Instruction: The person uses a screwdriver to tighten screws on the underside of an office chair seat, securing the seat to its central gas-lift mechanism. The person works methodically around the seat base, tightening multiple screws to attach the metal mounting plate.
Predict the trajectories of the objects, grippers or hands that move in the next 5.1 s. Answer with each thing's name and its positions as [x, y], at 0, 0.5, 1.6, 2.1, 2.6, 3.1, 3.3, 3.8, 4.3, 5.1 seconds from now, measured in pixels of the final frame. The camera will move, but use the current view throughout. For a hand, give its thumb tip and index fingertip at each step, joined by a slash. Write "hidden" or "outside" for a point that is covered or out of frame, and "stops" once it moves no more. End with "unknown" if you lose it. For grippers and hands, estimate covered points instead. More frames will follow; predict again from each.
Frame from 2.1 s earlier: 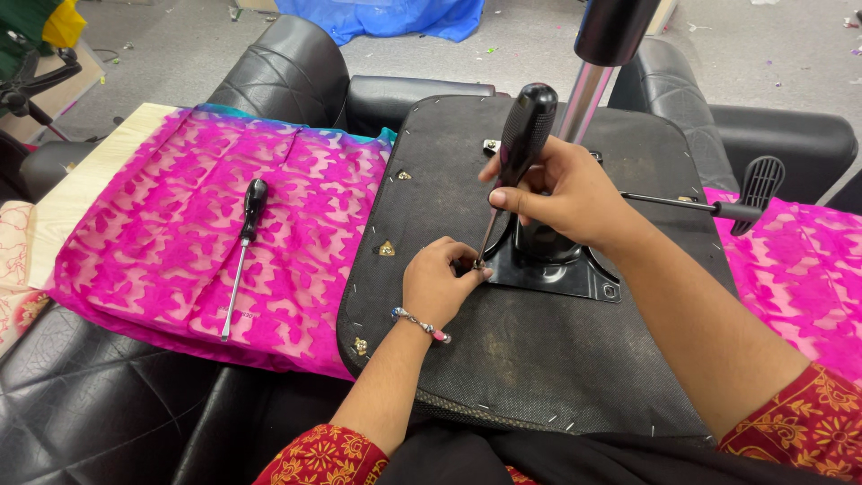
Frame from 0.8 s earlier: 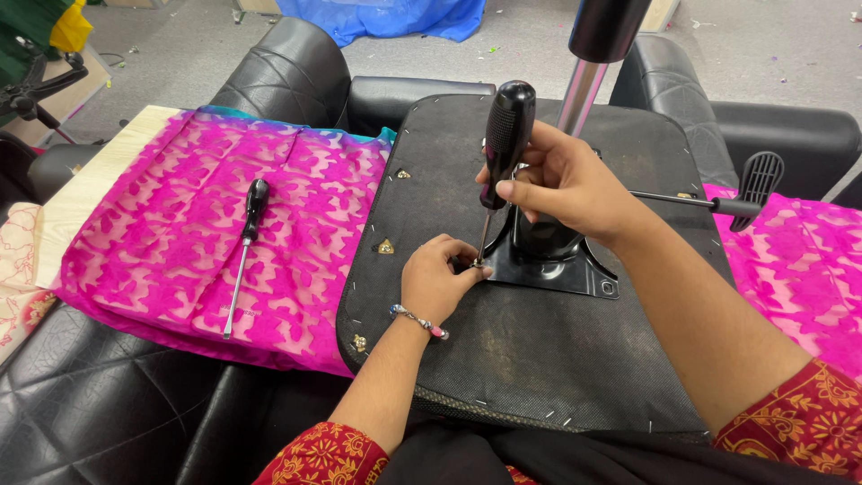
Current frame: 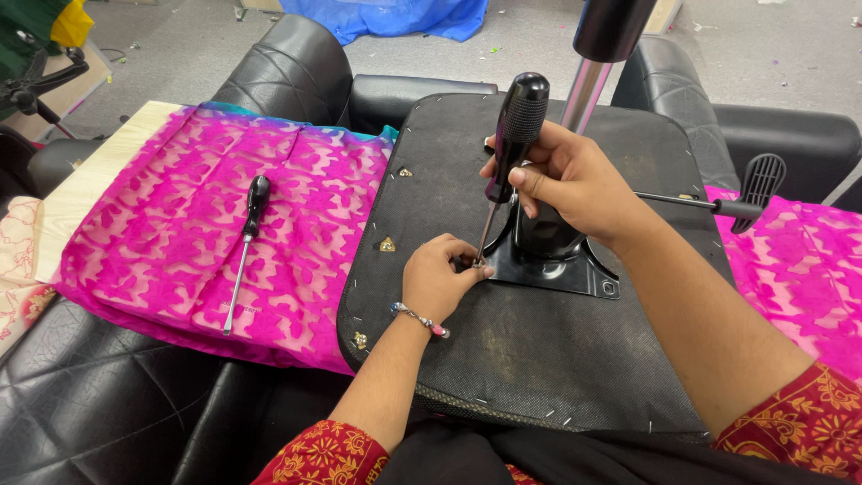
large screwdriver with black ribbed handle: [512, 154] [529, 138] [561, 127] [614, 109] [699, 141] [760, 235] [758, 238] [812, 278] outside outside
brass-coloured bolt: [478, 263] [475, 254] [446, 245] [448, 240] hidden hidden hidden [439, 246] stops
left hand: [492, 272]/[477, 264] [491, 259]/[471, 259] [455, 244]/[448, 238] [452, 242]/[445, 231] [492, 255]/[481, 238] [482, 256]/[477, 234] [502, 259]/[499, 247] [612, 299]/[613, 290] [648, 312]/[649, 298] [744, 424]/[758, 394]
right hand: [509, 175]/[492, 144] [528, 152]/[513, 126] [570, 118]/[577, 87] [606, 113]/[643, 85] [725, 141]/[733, 122] [804, 244]/[814, 221] [764, 247]/[812, 225] [780, 276]/[848, 262] [849, 295]/outside outside

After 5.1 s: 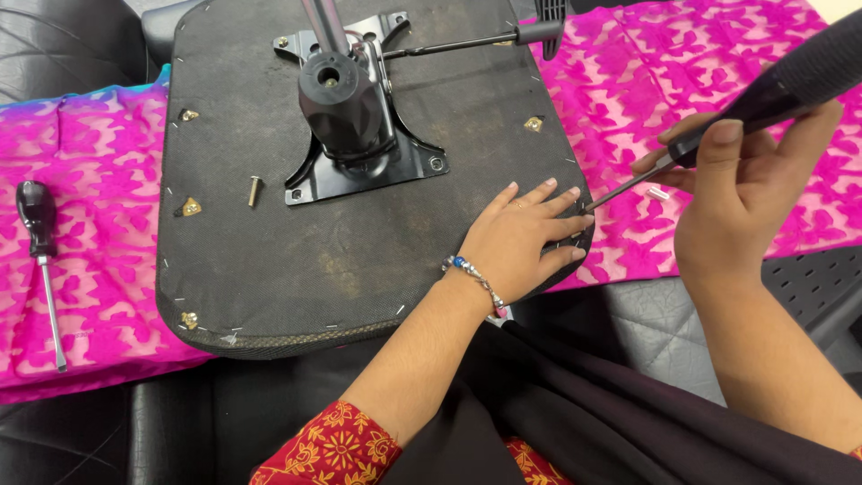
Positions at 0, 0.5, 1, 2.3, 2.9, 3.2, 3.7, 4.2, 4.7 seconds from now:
large screwdriver with black ribbed handle: [727, 121] [731, 150] [713, 147] [655, 158] [653, 151] [659, 142] [661, 150] [662, 146] [664, 158]
left hand: [577, 258]/[586, 225] [574, 252]/[572, 213] [571, 254]/[570, 211] [567, 249]/[569, 219] stops
right hand: [722, 135]/[778, 92] [726, 177]/[807, 119] [688, 172]/[770, 113] [626, 183]/[663, 129] [627, 173]/[626, 159] [642, 170]/[622, 157] [669, 159]/[622, 166] [646, 150]/[627, 186] [664, 165]/[620, 189]

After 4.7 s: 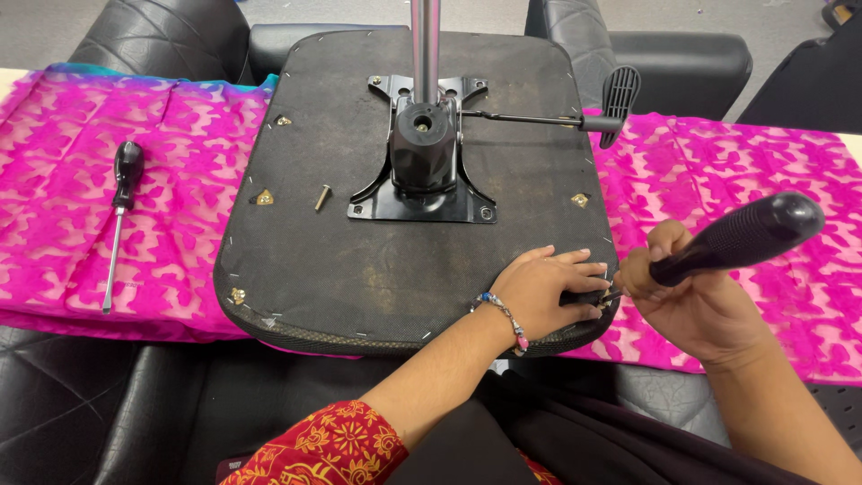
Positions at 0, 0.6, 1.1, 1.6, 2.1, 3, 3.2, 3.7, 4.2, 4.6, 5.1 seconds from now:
large screwdriver with black ribbed handle: [707, 251] [691, 229] [668, 229] [684, 212] [673, 208] [669, 206] [680, 201] [671, 202] [662, 212] [673, 217] [655, 219]
right hand: [706, 257]/[660, 269] [685, 221]/[645, 264] [677, 226]/[630, 253] [720, 224]/[637, 245] [678, 227]/[629, 226] [691, 214]/[622, 228] [700, 221]/[627, 227] [686, 206]/[615, 220] [683, 217]/[622, 242] [684, 243]/[630, 228] [682, 232]/[616, 228]

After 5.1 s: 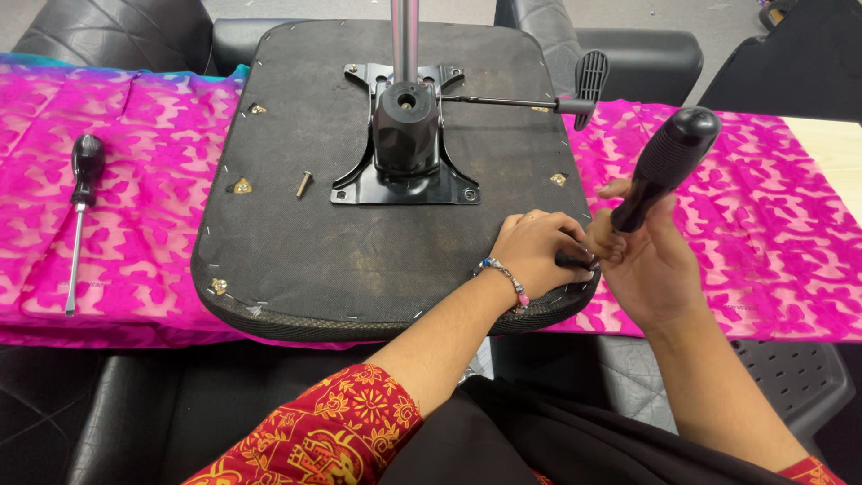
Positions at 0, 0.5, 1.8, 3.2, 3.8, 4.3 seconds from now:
large screwdriver with black ribbed handle: [649, 189] [652, 186] [653, 173] [659, 182] [671, 181] [670, 178]
right hand: [676, 199]/[611, 199] [672, 186]/[607, 219] [670, 185]/[622, 193] [688, 189]/[619, 203] [691, 183]/[629, 196] [701, 175]/[627, 197]

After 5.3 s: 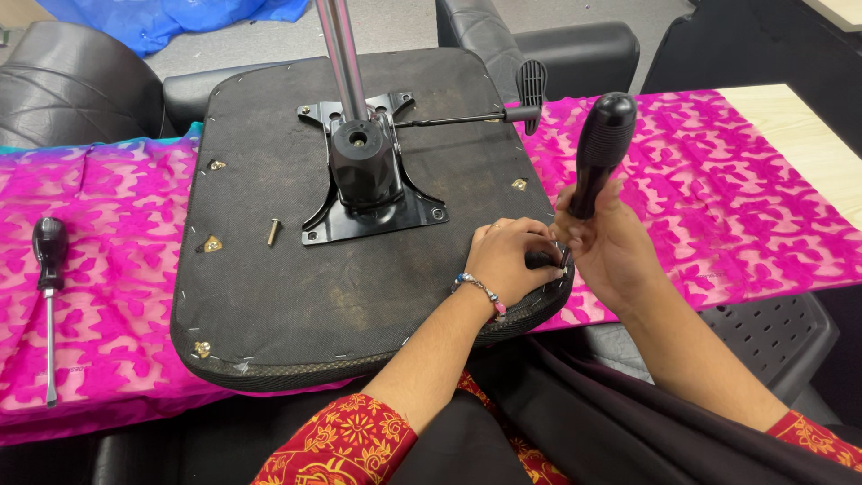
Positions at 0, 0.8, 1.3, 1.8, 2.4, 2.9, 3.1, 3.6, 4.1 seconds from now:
right hand: [620, 178]/[562, 201] [623, 183]/[575, 193] [617, 180]/[566, 192] [610, 176]/[573, 198] [623, 179]/[581, 195] [610, 187]/[576, 203] [617, 178]/[566, 204] [614, 178]/[565, 213] [610, 184]/[560, 197]

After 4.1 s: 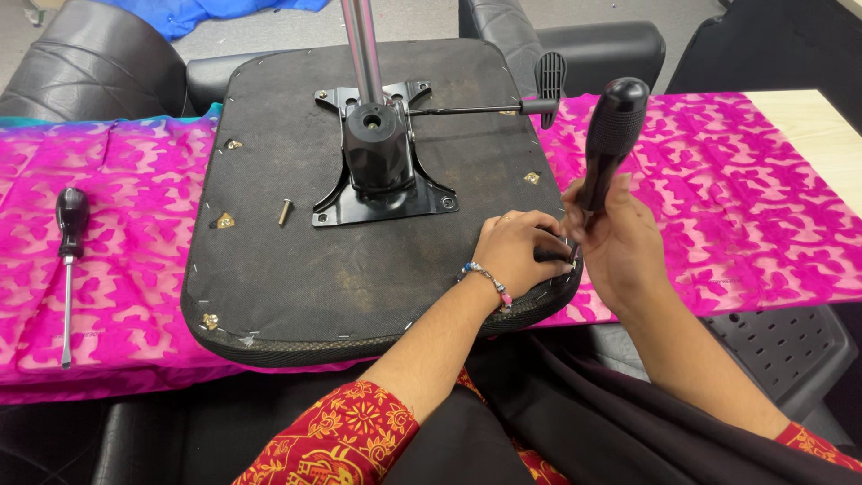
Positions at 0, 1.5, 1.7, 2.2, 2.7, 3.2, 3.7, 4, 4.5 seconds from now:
large screwdriver with black ribbed handle: [601, 168] [635, 175] [639, 169] [655, 172] [628, 187] [640, 192] [634, 187] [622, 196] [617, 198]
right hand: [626, 177]/[573, 190] [600, 176]/[607, 188] [609, 174]/[690, 92] [656, 119]/[711, 98] [702, 105]/[662, 124] [726, 106]/[693, 131] [742, 89]/[671, 116] [689, 119]/[664, 140] [690, 114]/[664, 121]

